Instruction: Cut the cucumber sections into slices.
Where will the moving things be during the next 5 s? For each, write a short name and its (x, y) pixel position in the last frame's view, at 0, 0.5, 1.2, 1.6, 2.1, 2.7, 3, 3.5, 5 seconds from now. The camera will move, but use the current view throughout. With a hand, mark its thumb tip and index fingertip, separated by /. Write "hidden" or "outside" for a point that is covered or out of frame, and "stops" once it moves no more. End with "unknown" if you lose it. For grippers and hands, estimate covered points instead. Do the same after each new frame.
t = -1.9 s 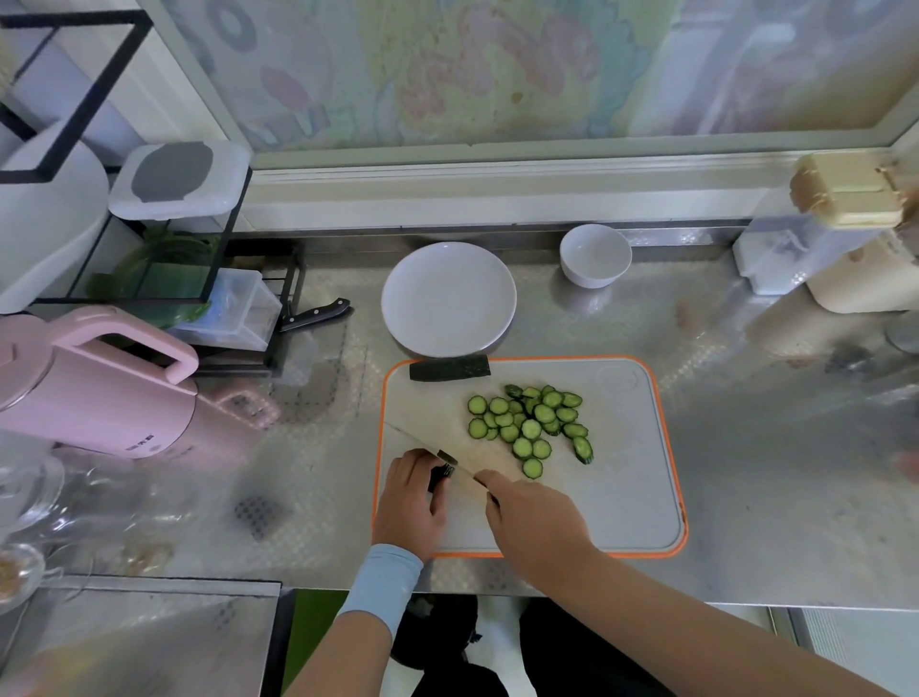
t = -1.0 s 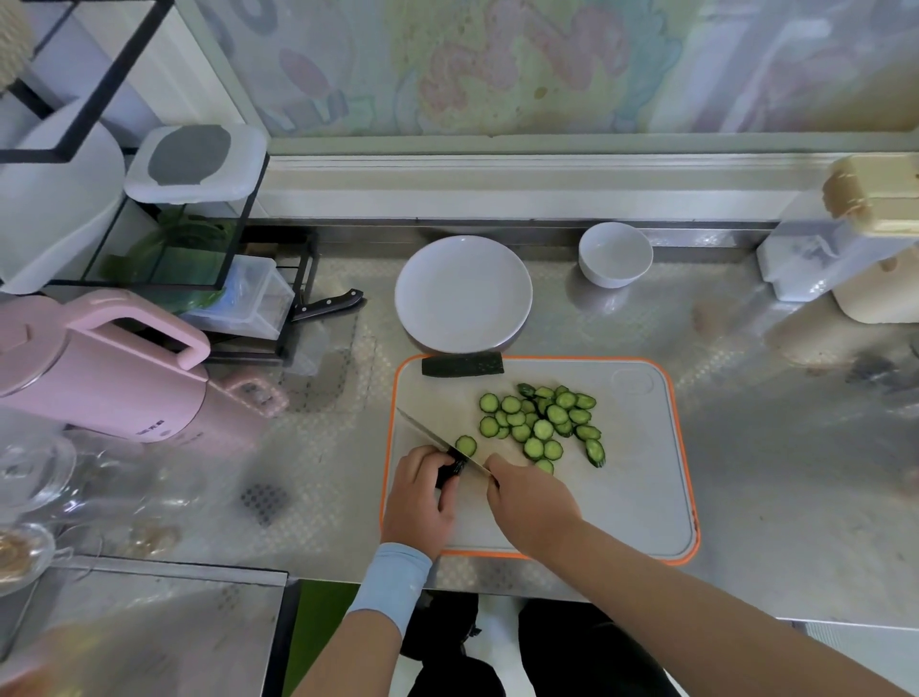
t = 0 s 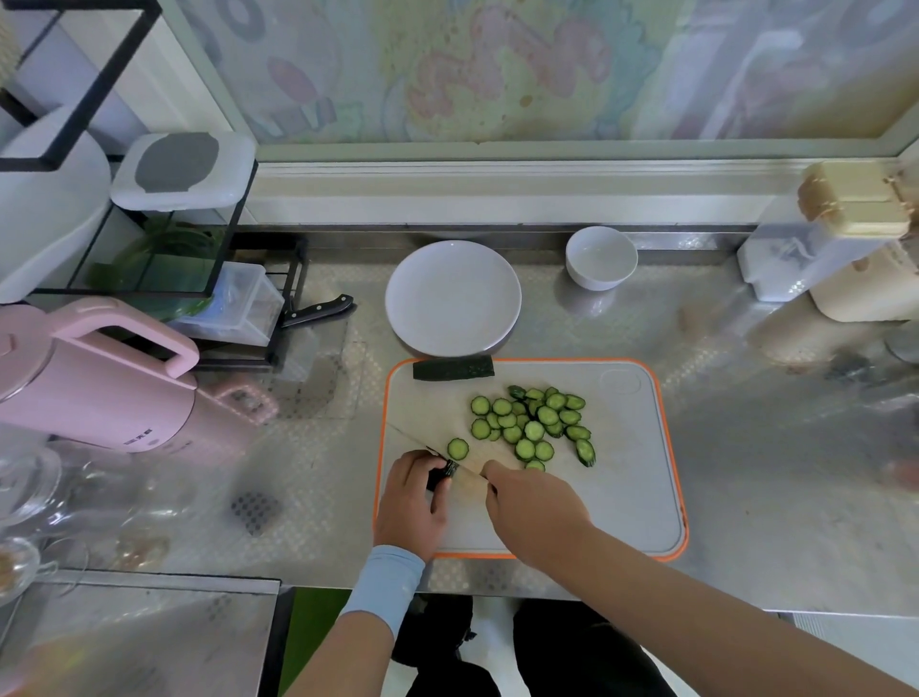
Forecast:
right hand: (496, 478)/(494, 480) (486, 474)/(489, 481) (502, 494)/(495, 486) (502, 489)/(499, 488) (485, 480)/(489, 486) (500, 500)/(499, 496) (502, 497)/(502, 500) (483, 483)/(488, 492) (494, 488)/(501, 500)

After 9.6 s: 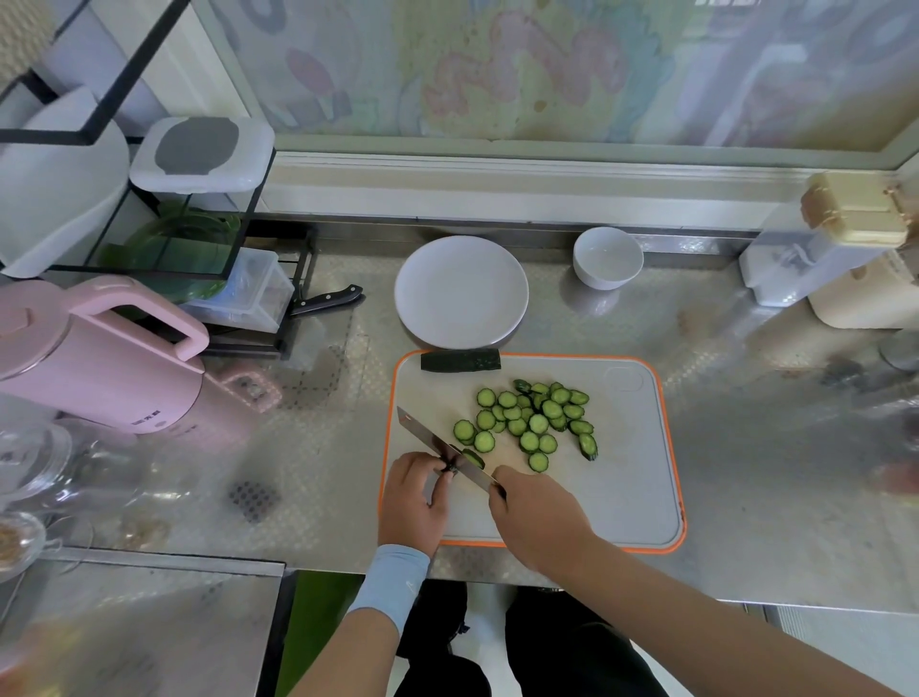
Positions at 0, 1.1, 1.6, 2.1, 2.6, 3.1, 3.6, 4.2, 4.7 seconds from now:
kitchen cleaver: (461, 463) (447, 460) (471, 442) (458, 467) (461, 471) (456, 467) (452, 466) (454, 451) (478, 434)
left hand: (446, 472)/(444, 468) (444, 473)/(445, 467) (444, 476)/(441, 468) (443, 477)/(440, 471) (440, 477)/(441, 469) (440, 476)/(443, 469) (441, 477)/(444, 472) (446, 484)/(438, 470) (399, 426)/(398, 420)
right hand: (496, 481)/(509, 502) (480, 476)/(488, 492) (502, 466)/(511, 485) (491, 483)/(503, 503) (495, 485)/(507, 505) (496, 488)/(500, 497) (490, 488)/(490, 495) (488, 470)/(499, 486) (506, 454)/(519, 448)

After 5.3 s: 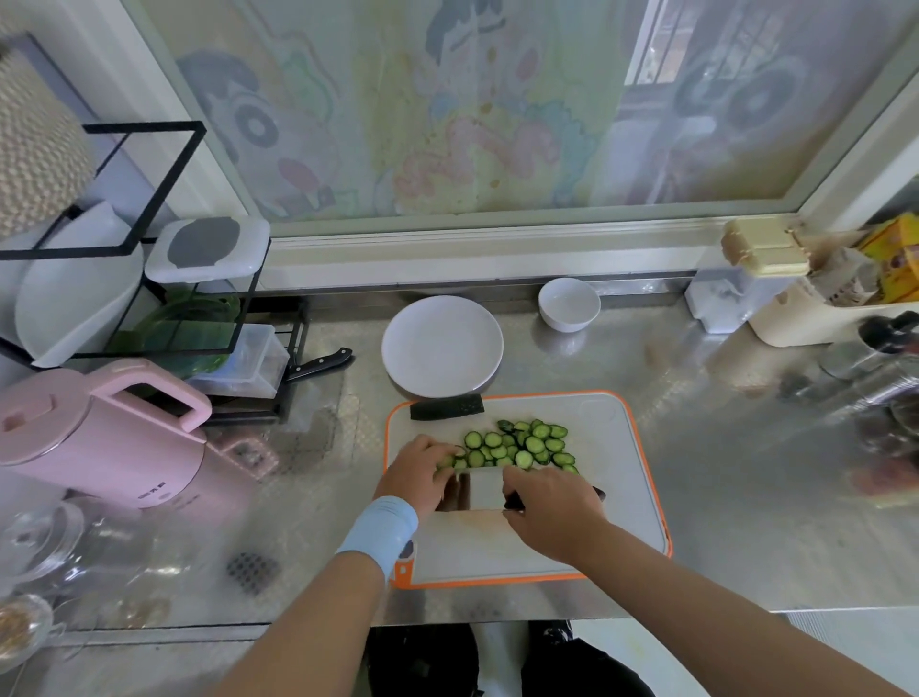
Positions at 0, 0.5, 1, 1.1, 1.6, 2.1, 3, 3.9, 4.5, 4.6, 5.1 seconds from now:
kitchen cleaver: (485, 490) (461, 472) (459, 491) (469, 492) (515, 463) (539, 417) (501, 484) (527, 420) (485, 437) (481, 443) (476, 463)
long dark green cucumber section: (447, 408) (447, 408) (447, 408) (447, 408) (447, 408) (447, 408) (447, 408) (456, 411) (445, 479) (443, 480) (458, 494)
pile of cucumber slices: (520, 447) (511, 453) (514, 462) (516, 463) (522, 451) (518, 449) (534, 449) (543, 441) stops
left hand: (446, 461)/(460, 447) (377, 472)/(389, 465) (402, 507)/(410, 488) (408, 509)/(416, 488) (449, 467)/(448, 441) (468, 446)/(479, 410) (446, 494)/(456, 462) (442, 423)/(448, 394) (446, 490)/(439, 471) (448, 496)/(438, 472) (455, 496)/(447, 466)
right hand: (505, 499)/(509, 488) (485, 490)/(501, 507) (488, 528)/(492, 542) (496, 527)/(500, 541) (557, 505)/(560, 517) (571, 458)/(580, 479) (532, 515)/(539, 528) (547, 451)/(554, 475) (515, 461)/(525, 482) (511, 468)/(520, 488) (505, 489)/(495, 472)

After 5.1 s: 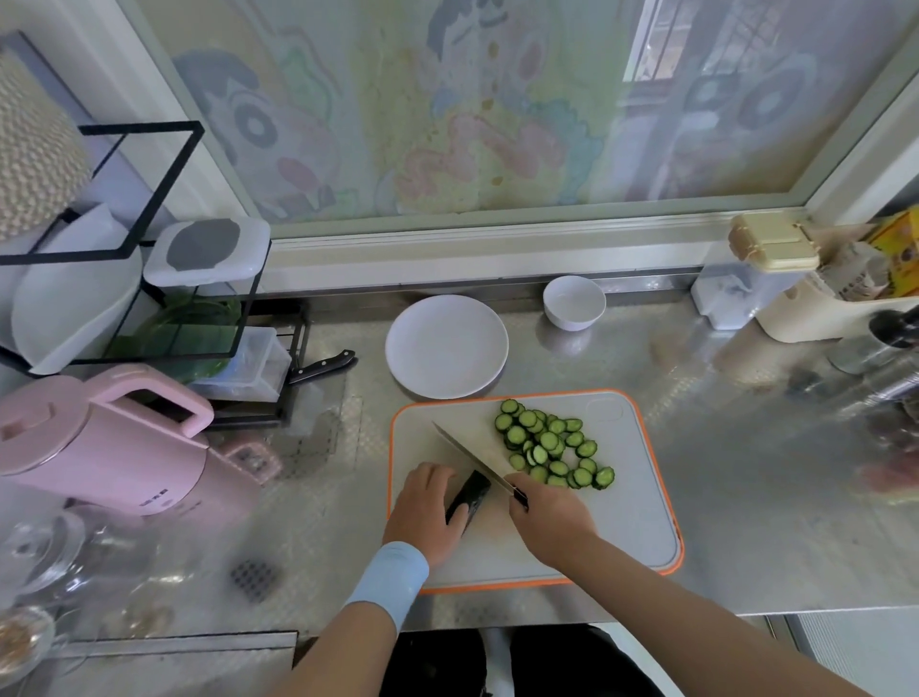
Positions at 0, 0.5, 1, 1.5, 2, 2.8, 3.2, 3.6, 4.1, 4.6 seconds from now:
left hand: (463, 500)/(454, 469) (469, 506)/(472, 479) stops
right hand: (514, 492)/(502, 475) (507, 495)/(493, 475) (498, 478)/(481, 462) (500, 482)/(487, 467) (507, 489)/(492, 473) (510, 486)/(500, 480) (505, 486)/(505, 492) (506, 486)/(504, 490) (526, 502)/(525, 506) (516, 495)/(520, 503)

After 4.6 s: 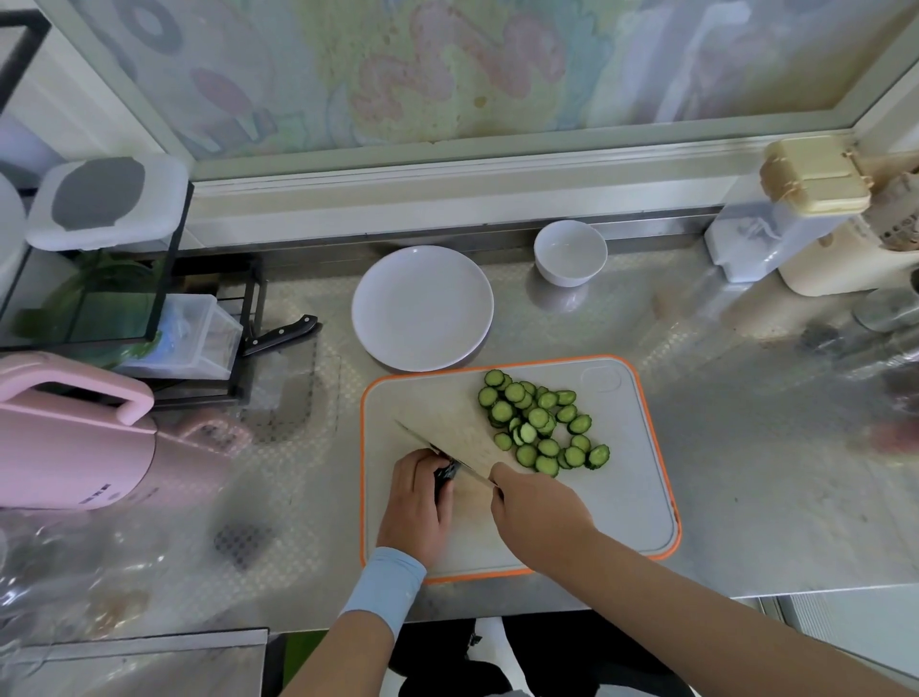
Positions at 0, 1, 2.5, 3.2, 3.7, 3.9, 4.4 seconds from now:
kitchen cleaver: (461, 466) (465, 478) (471, 486) (457, 475) (444, 467) (450, 470) (463, 482)
right hand: (500, 487)/(504, 495) (504, 501)/(508, 506) (508, 513)/(520, 524) (497, 499)/(505, 510) (481, 489)/(490, 499) (490, 496)/(500, 508) (503, 507)/(517, 524)

